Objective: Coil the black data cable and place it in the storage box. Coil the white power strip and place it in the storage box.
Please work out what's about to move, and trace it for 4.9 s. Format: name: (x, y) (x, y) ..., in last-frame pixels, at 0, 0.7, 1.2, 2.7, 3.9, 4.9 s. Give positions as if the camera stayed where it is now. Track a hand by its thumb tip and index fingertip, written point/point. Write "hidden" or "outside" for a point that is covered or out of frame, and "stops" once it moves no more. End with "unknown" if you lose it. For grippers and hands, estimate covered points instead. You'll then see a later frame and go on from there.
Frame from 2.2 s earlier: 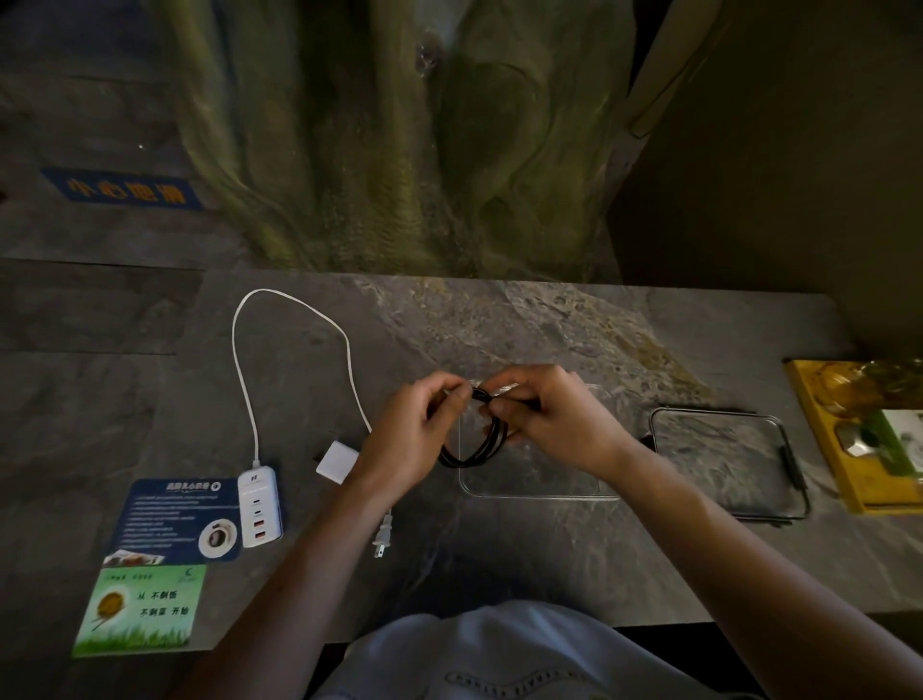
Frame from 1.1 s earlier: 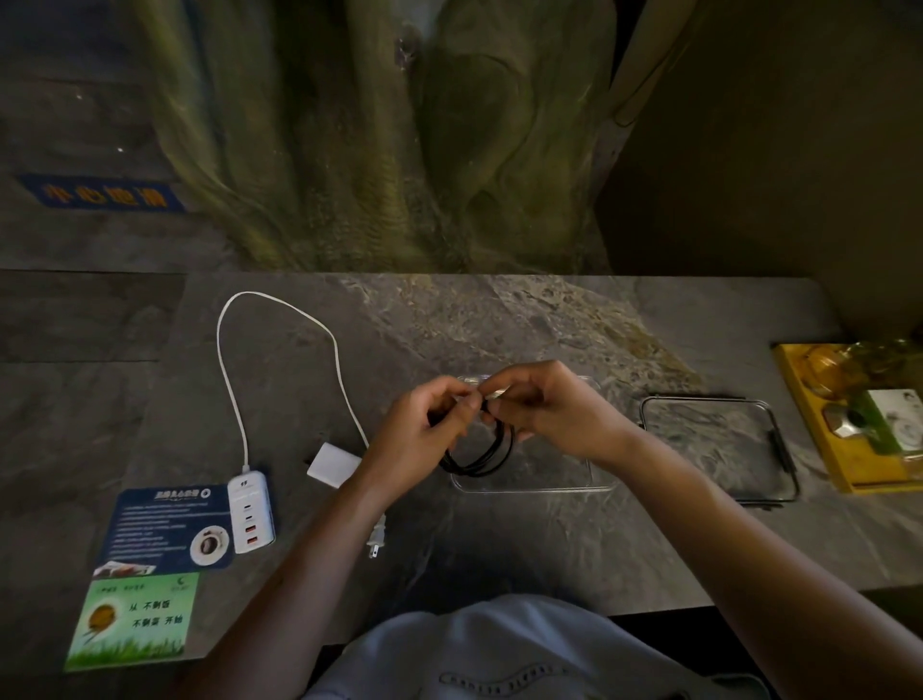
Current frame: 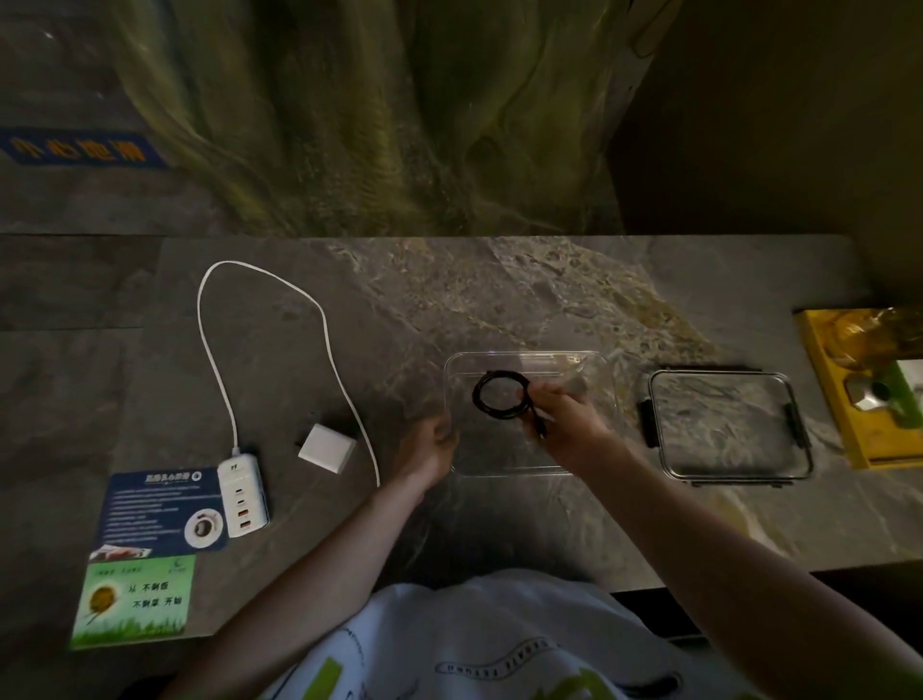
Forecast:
black data cable: (502, 395) (474, 396) (472, 400) (471, 408) stops
white power strip with cord: (242, 495) (242, 495) (242, 495) (237, 486) (145, 530) (144, 448)
left hand: (459, 434)/(452, 420) (455, 443)/(445, 420) (458, 440)/(447, 421) (274, 488)/(218, 471) (87, 597)/(128, 496) (99, 454)/(158, 366)
right hand: (528, 392)/(530, 390) (491, 403)/(485, 397) (490, 426)/(488, 412) (387, 421)/(375, 396) (200, 396)/(198, 399) (333, 482)/(344, 486)

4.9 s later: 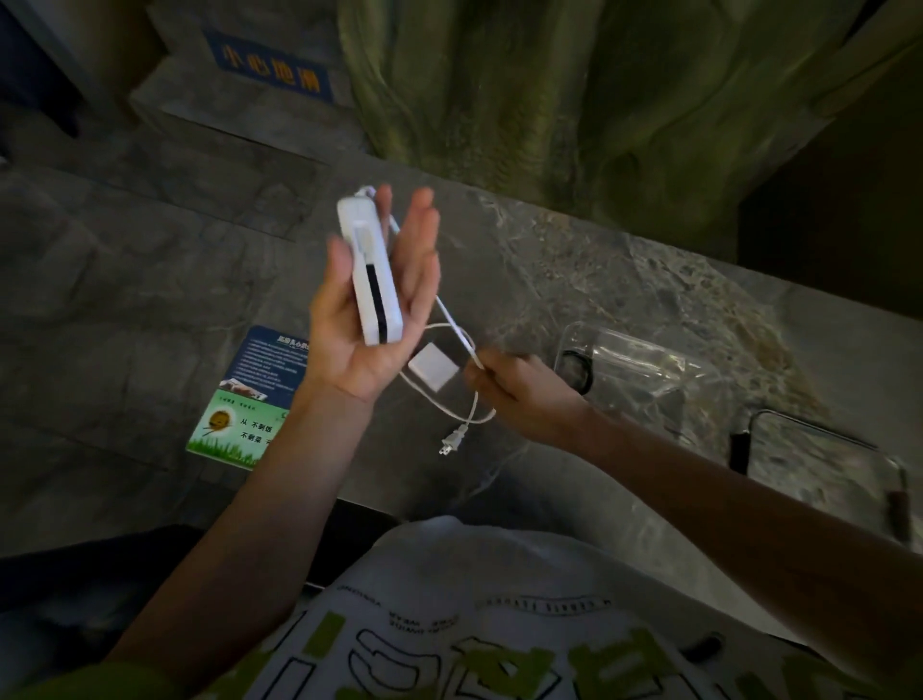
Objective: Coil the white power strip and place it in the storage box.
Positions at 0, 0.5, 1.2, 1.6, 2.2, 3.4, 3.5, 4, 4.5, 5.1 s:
white power strip with cord: (371, 271) (414, 291) (450, 318) (478, 365) (572, 468) (542, 364) (555, 394) (605, 426) (554, 276) (547, 311)
left hand: (385, 241)/(419, 203) (429, 263)/(408, 238) (480, 325)/(455, 238) (491, 386)/(489, 296) (588, 525)/(620, 446) (546, 411)/(571, 316) (548, 440)/(595, 358) (628, 483)/(682, 387) (608, 256)/(556, 179) (576, 310)/(547, 237)
right hand: (474, 372)/(477, 382) (546, 383)/(542, 390) (568, 357)/(587, 379) (545, 349)/(551, 355) (552, 310)/(564, 299) (586, 339)/(586, 329) (586, 335)/(584, 319) (585, 311)/(584, 339) (584, 349)/(585, 365) (626, 342)/(612, 337)

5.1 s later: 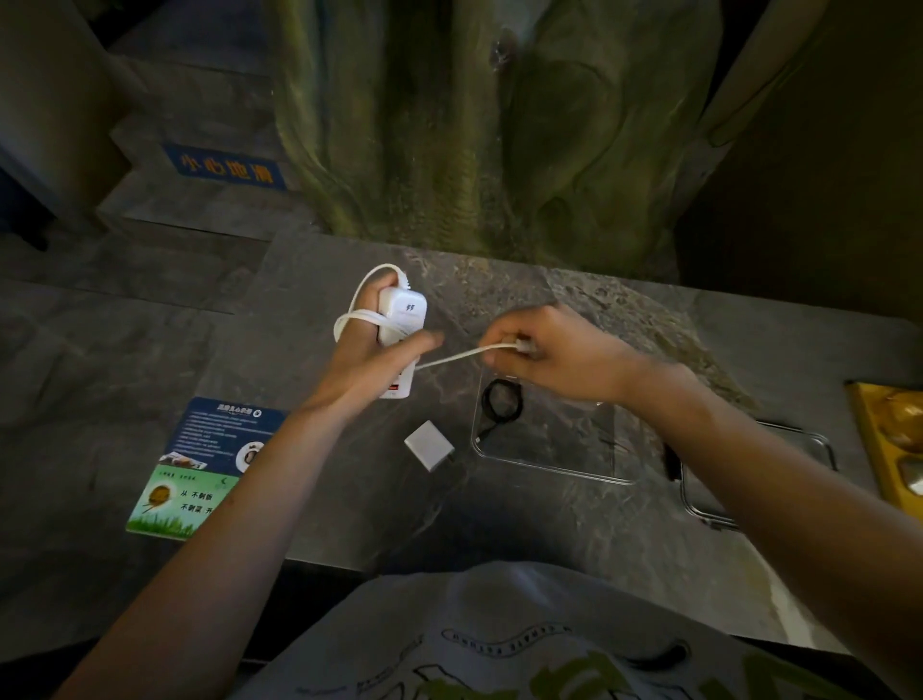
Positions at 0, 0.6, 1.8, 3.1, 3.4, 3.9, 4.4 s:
white power strip with cord: (398, 338) (485, 386) (448, 398) (436, 393) (434, 390) (444, 392) (453, 391)
left hand: (437, 334)/(408, 276) (518, 413)/(511, 371) (453, 337)/(475, 382) (428, 344)/(456, 353) (435, 341)/(469, 348) (446, 339)/(475, 344) (483, 361)/(489, 343)
right hand: (488, 356)/(478, 354) (455, 324)/(464, 306) (500, 333)/(486, 336) (481, 379)/(480, 397) (486, 385)/(473, 382) (488, 372)/(499, 318) (492, 363)/(505, 331)

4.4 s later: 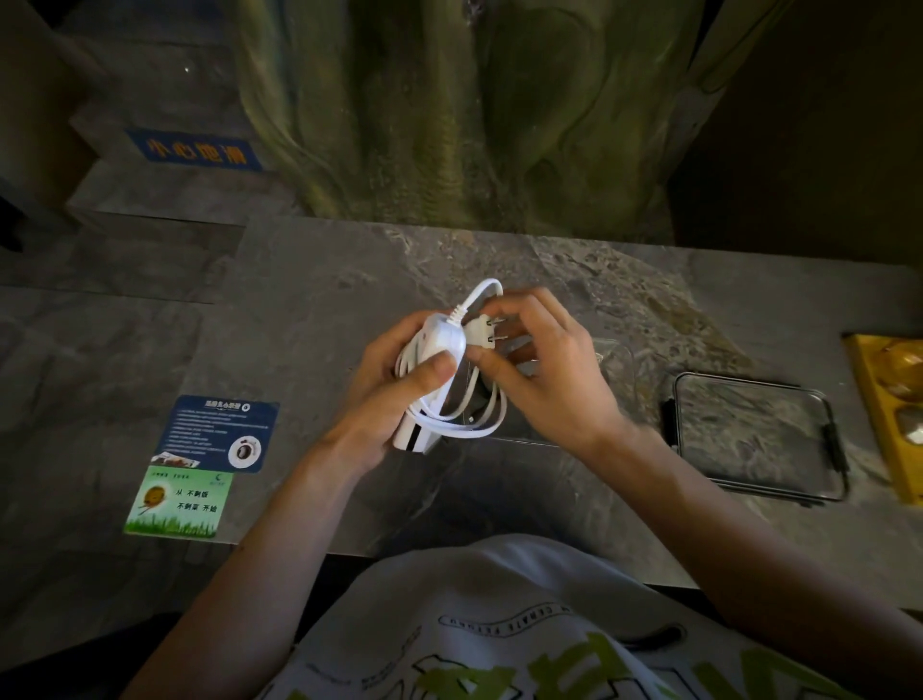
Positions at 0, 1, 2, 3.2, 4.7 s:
white power strip with cord: (431, 380) (383, 348) (476, 390) (546, 392) (564, 348)
left hand: (458, 347)/(467, 325) (389, 295)/(414, 311) (475, 331)/(500, 353) (545, 378)/(546, 355) (477, 399)/(465, 345)
right hand: (472, 347)/(483, 312) (512, 347)/(523, 310) (488, 307)/(482, 308) (554, 379)/(555, 371) (575, 370)/(585, 372)

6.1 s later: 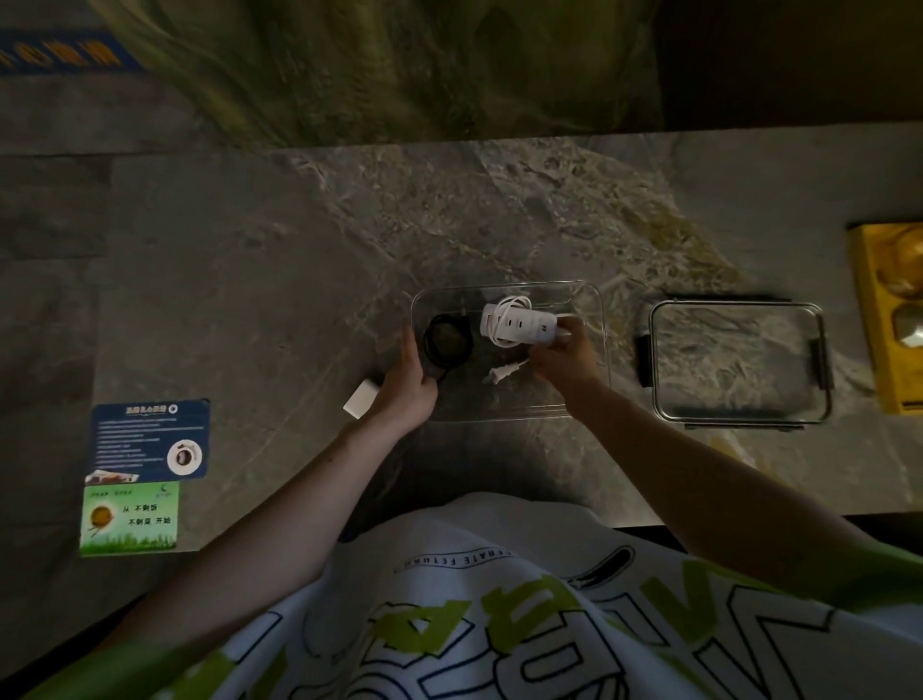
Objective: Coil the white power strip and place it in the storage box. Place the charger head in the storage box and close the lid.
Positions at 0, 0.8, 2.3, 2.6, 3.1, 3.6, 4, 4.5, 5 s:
white charger head: (361, 400) hidden (435, 359) (483, 372) (482, 389) (475, 415) stops
left hand: (426, 377)/(404, 311) (399, 358)/(390, 335) (444, 373)/(426, 335) (497, 392)/(475, 356) (496, 409)/(474, 376) (486, 413)/(476, 388) (485, 416)/(477, 389) (469, 412)/(454, 400) (467, 404)/(466, 381)
right hand: (536, 356)/(545, 329) (539, 352)/(556, 320) (533, 418)/(527, 417) (591, 395)/(593, 362) (603, 390)/(591, 339) (599, 389)/(586, 338) (598, 392)/(584, 343) stops

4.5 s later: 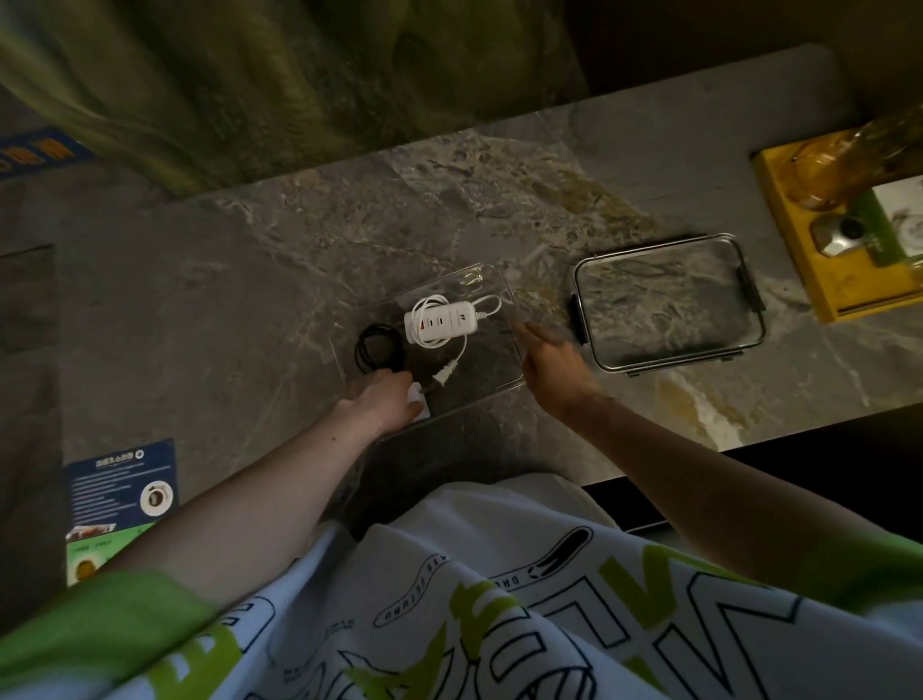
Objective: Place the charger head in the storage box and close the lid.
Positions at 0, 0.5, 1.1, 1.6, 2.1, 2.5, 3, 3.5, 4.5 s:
clear lid with black clips: (668, 303) (668, 303) (668, 303) (668, 303) (668, 303) (661, 301) (667, 297) (676, 258) (408, 343)
left hand: (417, 402)/(404, 394) (411, 394)/(409, 373) (353, 387)/(330, 349) (417, 347)/(378, 309) (600, 308)/(577, 260) (614, 323)/(590, 290) (617, 309)/(595, 287) (588, 259)/(571, 233) (289, 355)/(263, 353)
right hand: (531, 358)/(509, 313) (529, 359)/(508, 315) (536, 362)/(518, 338) (666, 342)/(675, 309) (729, 315)/(768, 281) (729, 309)/(761, 288) (742, 310)/(744, 295) (769, 280)/(772, 253) (535, 295)/(527, 286)

